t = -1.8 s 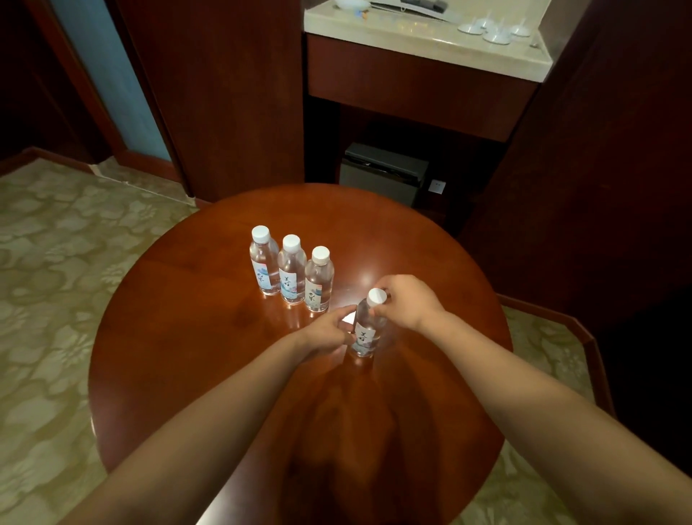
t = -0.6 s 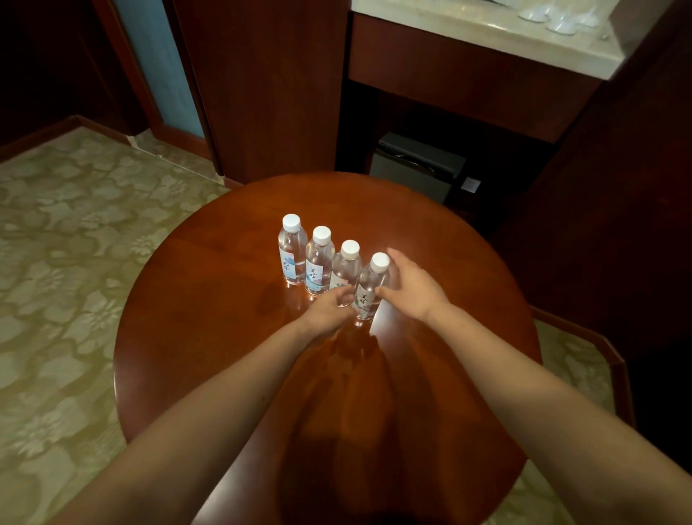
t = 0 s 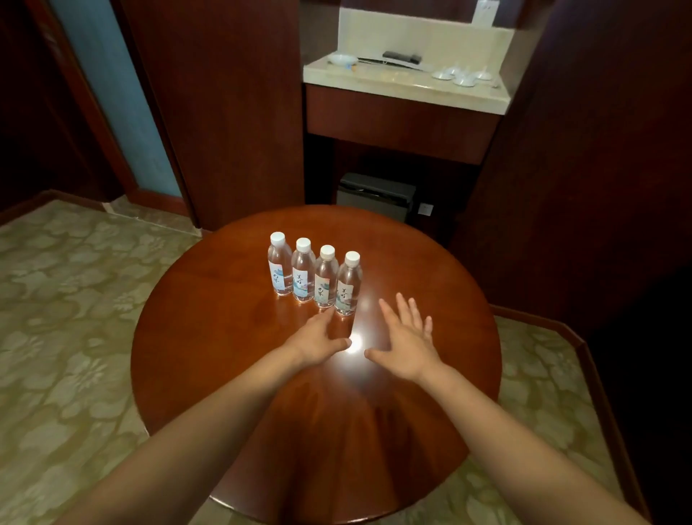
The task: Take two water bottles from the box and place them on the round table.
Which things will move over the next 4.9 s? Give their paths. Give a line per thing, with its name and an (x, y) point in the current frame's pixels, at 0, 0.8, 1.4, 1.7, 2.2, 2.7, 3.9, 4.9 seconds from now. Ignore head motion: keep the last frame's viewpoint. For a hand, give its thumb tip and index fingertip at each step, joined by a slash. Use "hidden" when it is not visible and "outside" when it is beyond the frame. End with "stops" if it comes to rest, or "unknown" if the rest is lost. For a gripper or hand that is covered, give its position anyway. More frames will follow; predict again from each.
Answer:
left hand: (361, 340)/(336, 303) (427, 442)/(453, 371) outside unknown
right hand: (366, 349)/(382, 296) (454, 485)/(533, 430) unknown

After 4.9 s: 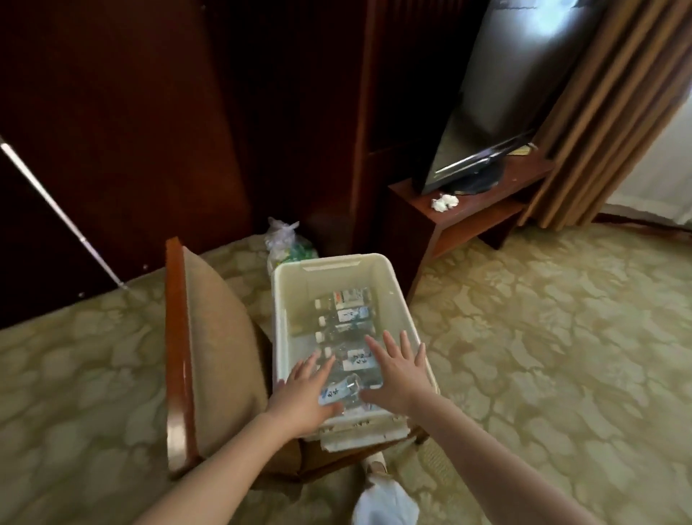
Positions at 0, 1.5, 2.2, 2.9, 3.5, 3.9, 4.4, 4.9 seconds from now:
clear water bottle with white cap: (344, 389) (347, 370) (335, 335) (330, 342) (331, 353) (333, 361) (334, 361) (336, 367)
left hand: (346, 402)/(333, 350) (334, 365)/(334, 372) (336, 312)/(317, 329) (330, 323)/(313, 334) (332, 335)/(316, 344) (340, 344)/(330, 349) (337, 338)/(327, 351) (332, 350)/(334, 358)
right hand: (358, 388)/(366, 330) (349, 369)/(353, 364) (352, 310)/(347, 300) (353, 314)/(343, 290) (356, 309)/(346, 292) (359, 307)/(347, 294) (360, 310)/(346, 295) (357, 306)/(337, 288)

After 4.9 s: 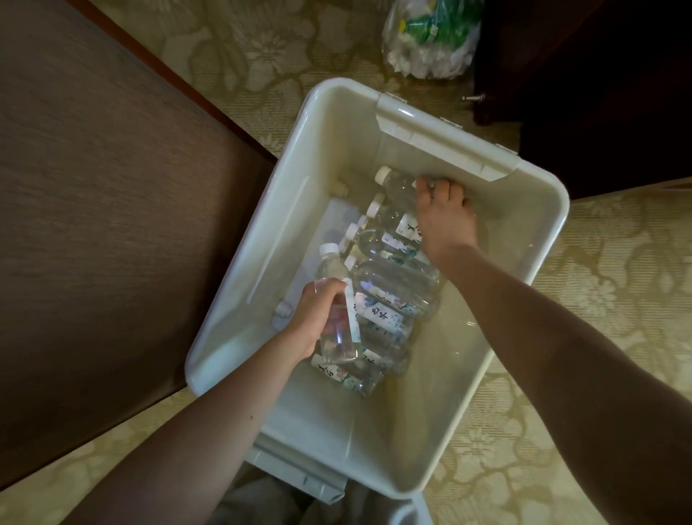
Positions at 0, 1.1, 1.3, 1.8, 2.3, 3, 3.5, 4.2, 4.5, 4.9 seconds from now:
clear water bottle with white cap: (337, 305) (177, 502) outside outside outside outside outside outside outside outside
clear water bottle with white cap: (423, 192) (264, 448) outside outside outside hidden outside outside outside outside
left hand: (342, 287)/(343, 291) outside/(160, 433) outside outside unknown
right hand: (436, 233)/(430, 178) (278, 499)/(278, 399) outside/(216, 519) outside outside outside outside outside outside outside

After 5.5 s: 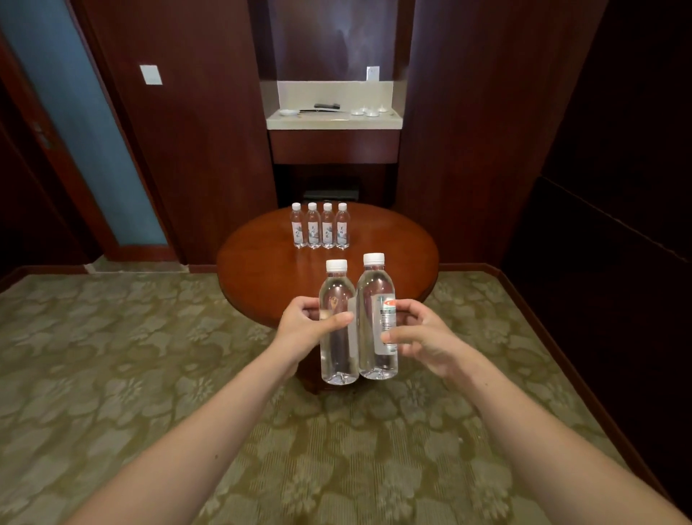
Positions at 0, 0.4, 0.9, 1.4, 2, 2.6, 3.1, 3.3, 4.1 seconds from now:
clear water bottle with white cap: (338, 324) (357, 247) (353, 231) (349, 233) (354, 244) (356, 232) (357, 237) (358, 238) (363, 237)
clear water bottle with white cap: (376, 318) (381, 245) (370, 233) (365, 238) (369, 248) (371, 240) (376, 238) (381, 239) (381, 242)
left hand: (353, 315)/(327, 303) (367, 241)/(346, 239) (361, 230)/(347, 222) (356, 238)/(345, 224) (359, 250)/(349, 233) (362, 220)/(353, 219) (359, 227)/(356, 223) (354, 228)/(360, 222) (362, 226)/(364, 219)
right hand: (381, 344)/(382, 310) (385, 256)/(385, 241) (373, 237)/(375, 228) (367, 245)/(370, 230) (370, 254)/(373, 237) (369, 228)/(361, 220) (371, 226)/(378, 225) (374, 222)/(387, 222) (382, 230)/(378, 227)

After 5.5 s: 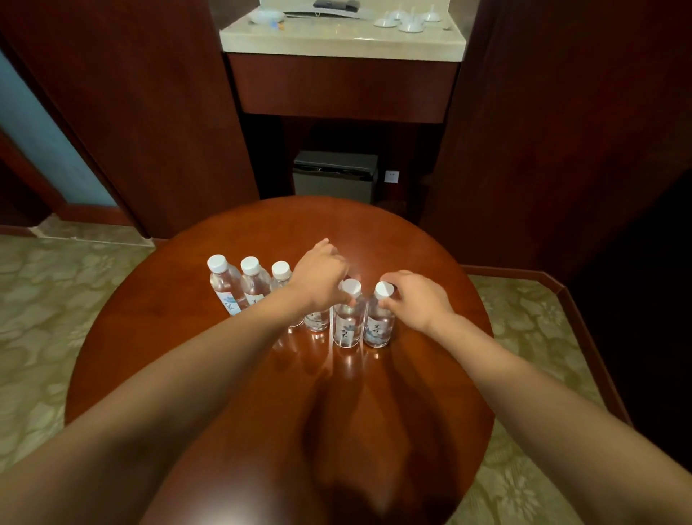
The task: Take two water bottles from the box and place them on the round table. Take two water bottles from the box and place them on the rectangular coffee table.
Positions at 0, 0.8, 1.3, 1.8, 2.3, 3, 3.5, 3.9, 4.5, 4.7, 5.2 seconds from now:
clear water bottle with white cap: (348, 315) (343, 300) (343, 300) (343, 302) (343, 302) (343, 302) hidden hidden hidden hidden hidden
clear water bottle with white cap: (379, 316) (372, 301) (372, 303) (373, 303) (373, 303) (373, 303) hidden hidden hidden hidden hidden
left hand: (356, 299)/(346, 281) (348, 280)/(349, 264) (345, 281)/(351, 258) (343, 325)/(336, 266) (321, 397)/(296, 325) outside unknown
right hand: (380, 298)/(382, 290) (376, 282)/(375, 274) (377, 284)/(374, 268) (370, 322)/(385, 265) (342, 404)/(347, 326) outside unknown

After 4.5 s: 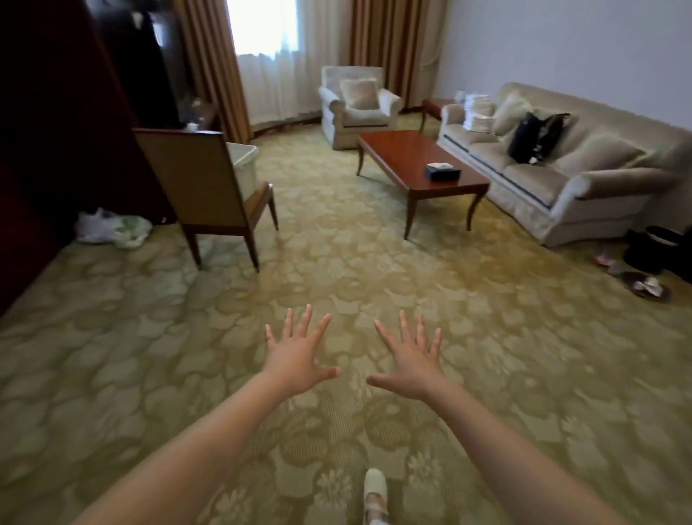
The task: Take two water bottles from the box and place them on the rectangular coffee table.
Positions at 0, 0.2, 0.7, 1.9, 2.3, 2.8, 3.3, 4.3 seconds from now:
left hand: (344, 368)/(327, 310) (334, 295)/(315, 250) (313, 219)/(296, 192) (275, 134)/(260, 122) (259, 131)/(243, 123) (242, 128)/(224, 125) (239, 125)/(225, 127) (216, 148)/(210, 156)
right hand: (365, 378)/(377, 317) (352, 299)/(356, 253) (326, 224)/(323, 194) (279, 130)/(271, 114) (262, 124)/(252, 111) (242, 122)/(227, 113) (233, 121)/(215, 117) (210, 151)/(196, 157)

